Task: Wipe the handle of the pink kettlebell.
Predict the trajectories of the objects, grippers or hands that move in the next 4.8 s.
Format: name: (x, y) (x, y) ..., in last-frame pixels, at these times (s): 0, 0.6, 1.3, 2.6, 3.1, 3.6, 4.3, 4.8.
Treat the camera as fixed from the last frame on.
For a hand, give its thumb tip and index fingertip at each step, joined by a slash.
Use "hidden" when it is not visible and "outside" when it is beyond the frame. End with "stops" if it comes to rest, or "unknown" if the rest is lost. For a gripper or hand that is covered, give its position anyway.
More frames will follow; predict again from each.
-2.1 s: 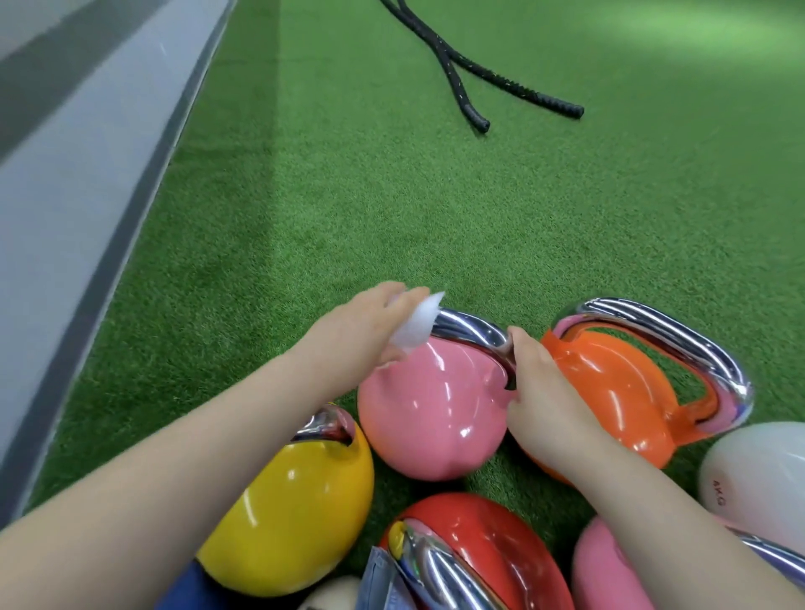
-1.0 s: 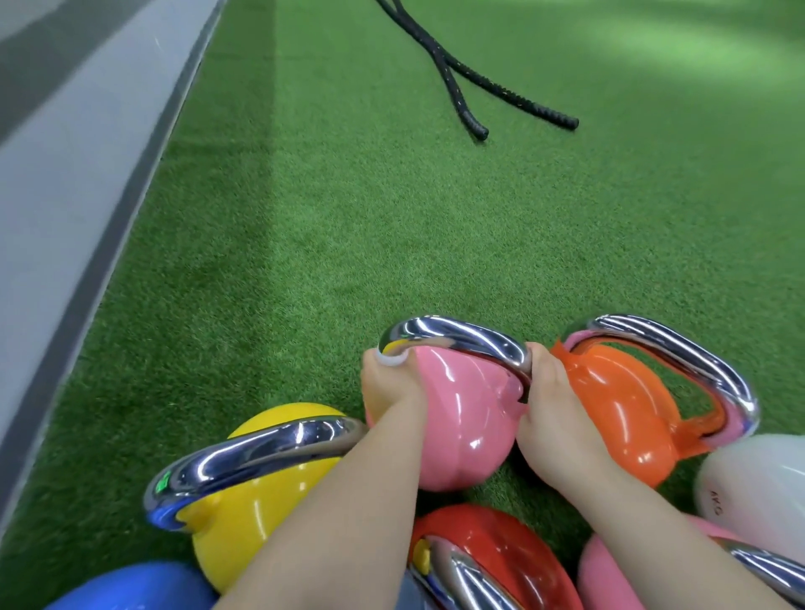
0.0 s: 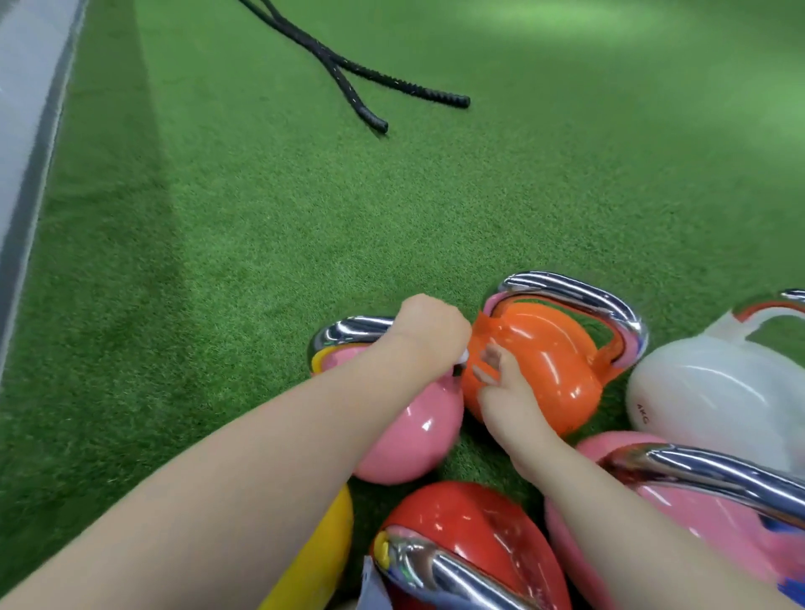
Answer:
white wet wipe: (462, 358) (443, 381) (445, 339) (460, 356) (458, 388) (464, 377) (446, 394) (440, 374)
left hand: (456, 331)/(446, 332) (471, 377)/(477, 358) (409, 261)/(394, 297) (388, 262)/(385, 291) (388, 261)/(386, 290) (386, 262)/(380, 296) stops
right hand: (482, 390)/(476, 339) (455, 356)/(449, 310) (427, 341)/(423, 337) (413, 356)/(432, 353) (408, 413)/(428, 385) (407, 396)/(437, 364) (443, 385)/(439, 387) (431, 360)/(466, 373)

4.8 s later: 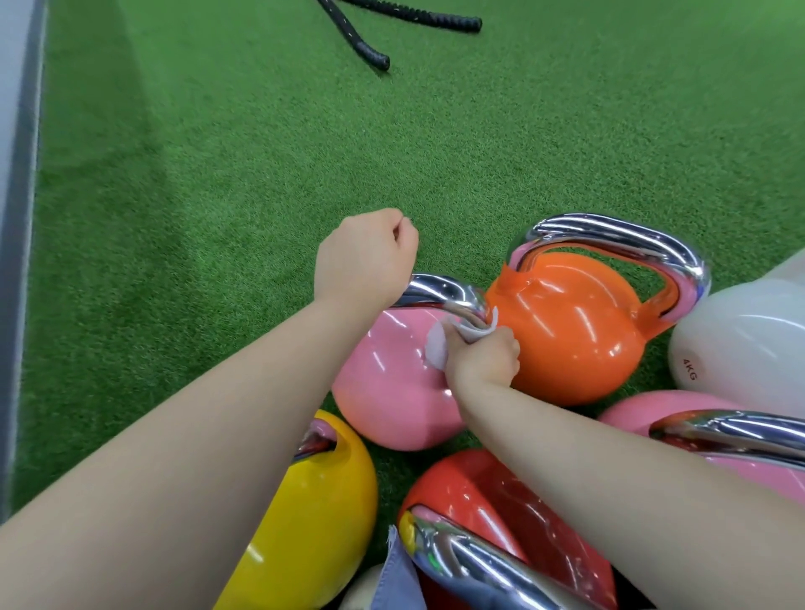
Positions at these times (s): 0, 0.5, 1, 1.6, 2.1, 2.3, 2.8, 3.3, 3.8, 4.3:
white wet wipe: (460, 336) (467, 354) (469, 341) (472, 326) (476, 311) (458, 303) (482, 288) (432, 303) (453, 312) (362, 294)
left hand: (395, 212)/(391, 252) (393, 214)/(387, 254) (395, 215)/(390, 256) (390, 207)/(387, 245) (379, 204)/(397, 233) (341, 232)/(354, 239) (354, 219)/(356, 201) (404, 290)/(406, 275) (473, 301)/(442, 286) (358, 313)/(346, 298)
right hand: (450, 321)/(489, 333) (453, 324)/(470, 322) (456, 332)/(457, 323) (413, 294)/(405, 260) (440, 315)/(454, 317) (430, 313)/(425, 293) (348, 309)/(365, 242) (430, 323)/(425, 302) (432, 337)/(438, 317) (393, 336)/(380, 262)

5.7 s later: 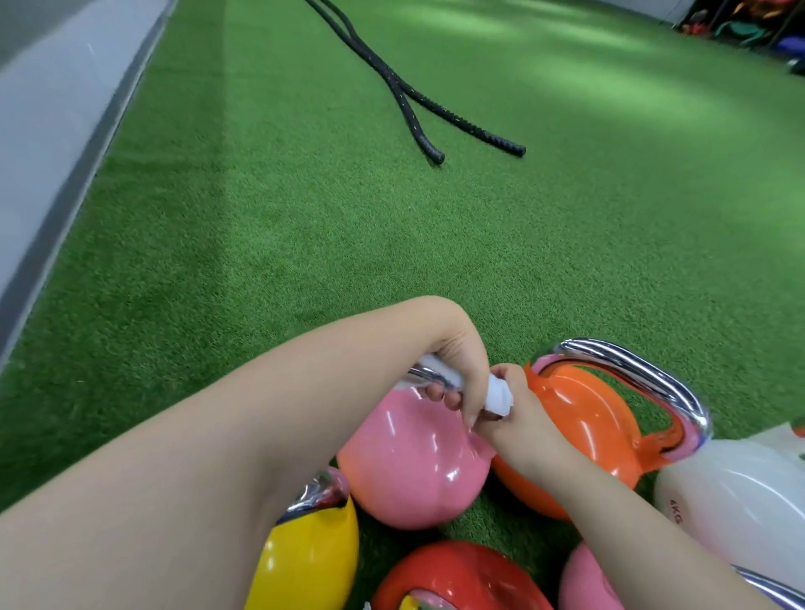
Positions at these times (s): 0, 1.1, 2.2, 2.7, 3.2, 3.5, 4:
white wet wipe: (491, 394) (430, 364) (363, 381) (382, 355) (465, 384) (423, 351) (395, 347)
left hand: (464, 421)/(460, 410) (417, 373)/(412, 363) (406, 376)/(399, 362) (409, 386)/(414, 367) (457, 368)/(459, 351) (425, 394)/(421, 332) (414, 372)/(430, 347)
right hand: (465, 415)/(481, 372) (467, 416)/(484, 377) (470, 414)/(481, 369) (476, 418)/(480, 368) (469, 416)/(482, 361) (450, 376)/(434, 351) (445, 396)/(443, 377)

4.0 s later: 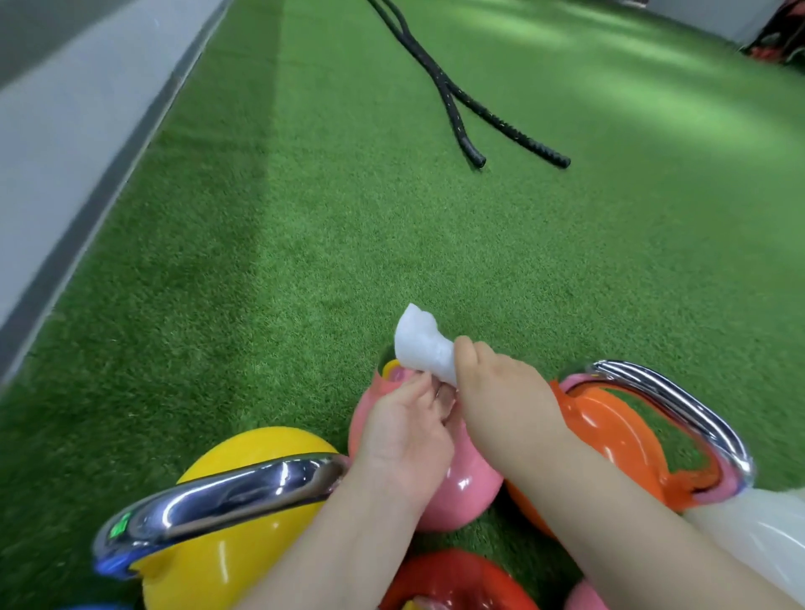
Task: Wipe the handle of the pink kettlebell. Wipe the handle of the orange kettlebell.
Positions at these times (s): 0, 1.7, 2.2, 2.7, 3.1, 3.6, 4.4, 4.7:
white wet wipe: (424, 345) (412, 354) (511, 416) (543, 490) (706, 312) (692, 433) (648, 396) (713, 434)
left hand: (440, 373)/(459, 350) (418, 377)/(414, 353) (498, 396)/(510, 391) (540, 442)/(529, 439) (676, 290)/(669, 290) (726, 443)/(689, 391) (746, 436)/(752, 407) (708, 416)/(713, 397)

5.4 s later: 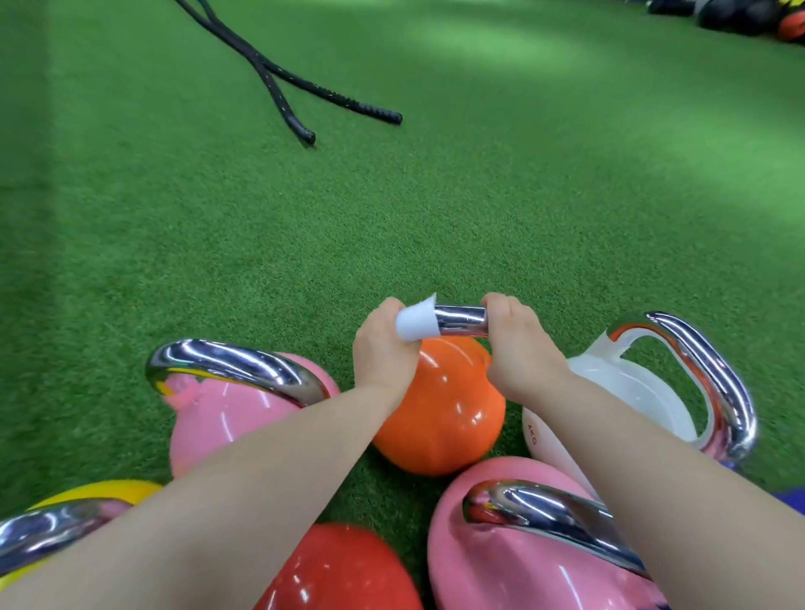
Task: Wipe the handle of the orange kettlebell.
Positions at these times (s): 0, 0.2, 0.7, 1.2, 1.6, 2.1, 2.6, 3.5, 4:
white wet wipe: (418, 319) (395, 327) (383, 342) (443, 314) (519, 317) (519, 354) (392, 328) (375, 371) (369, 358)
left hand: (408, 330)/(410, 328) (405, 341)/(397, 339) (410, 340)/(395, 339) (420, 316)/(421, 312) (489, 311)/(494, 304) (507, 312)/(513, 300) (355, 297)/(363, 285) (321, 324)/(324, 337) (317, 328)/(335, 337)
right hand: (500, 346)/(483, 306) (503, 347)/(483, 305) (506, 347)/(485, 306) (500, 350)/(486, 296) (509, 346)/(516, 273) (514, 354)/(519, 291) (379, 345)/(408, 303) (370, 370)/(399, 361) (384, 407)/(387, 389)

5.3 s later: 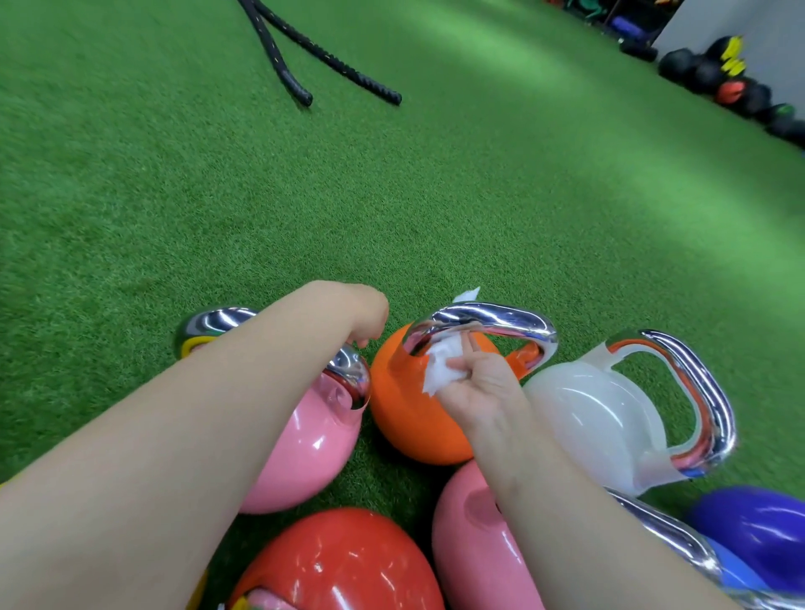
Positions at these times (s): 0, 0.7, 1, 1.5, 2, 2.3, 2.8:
white wet wipe: (444, 358) (503, 349) (492, 268) (432, 328) (467, 315) (520, 322) (546, 331)
left hand: (358, 328)/(365, 334) (367, 306)/(385, 312) (397, 283)/(414, 288) (395, 259)/(404, 264) (457, 263)/(470, 269) (498, 273)/(484, 301) (488, 238)/(489, 281)
right hand: (439, 373)/(452, 324) (508, 358)/(493, 328) (497, 304)/(495, 272) (439, 321)/(444, 326) (470, 309)/(469, 304) (505, 327)/(528, 329) (464, 309)/(464, 309)

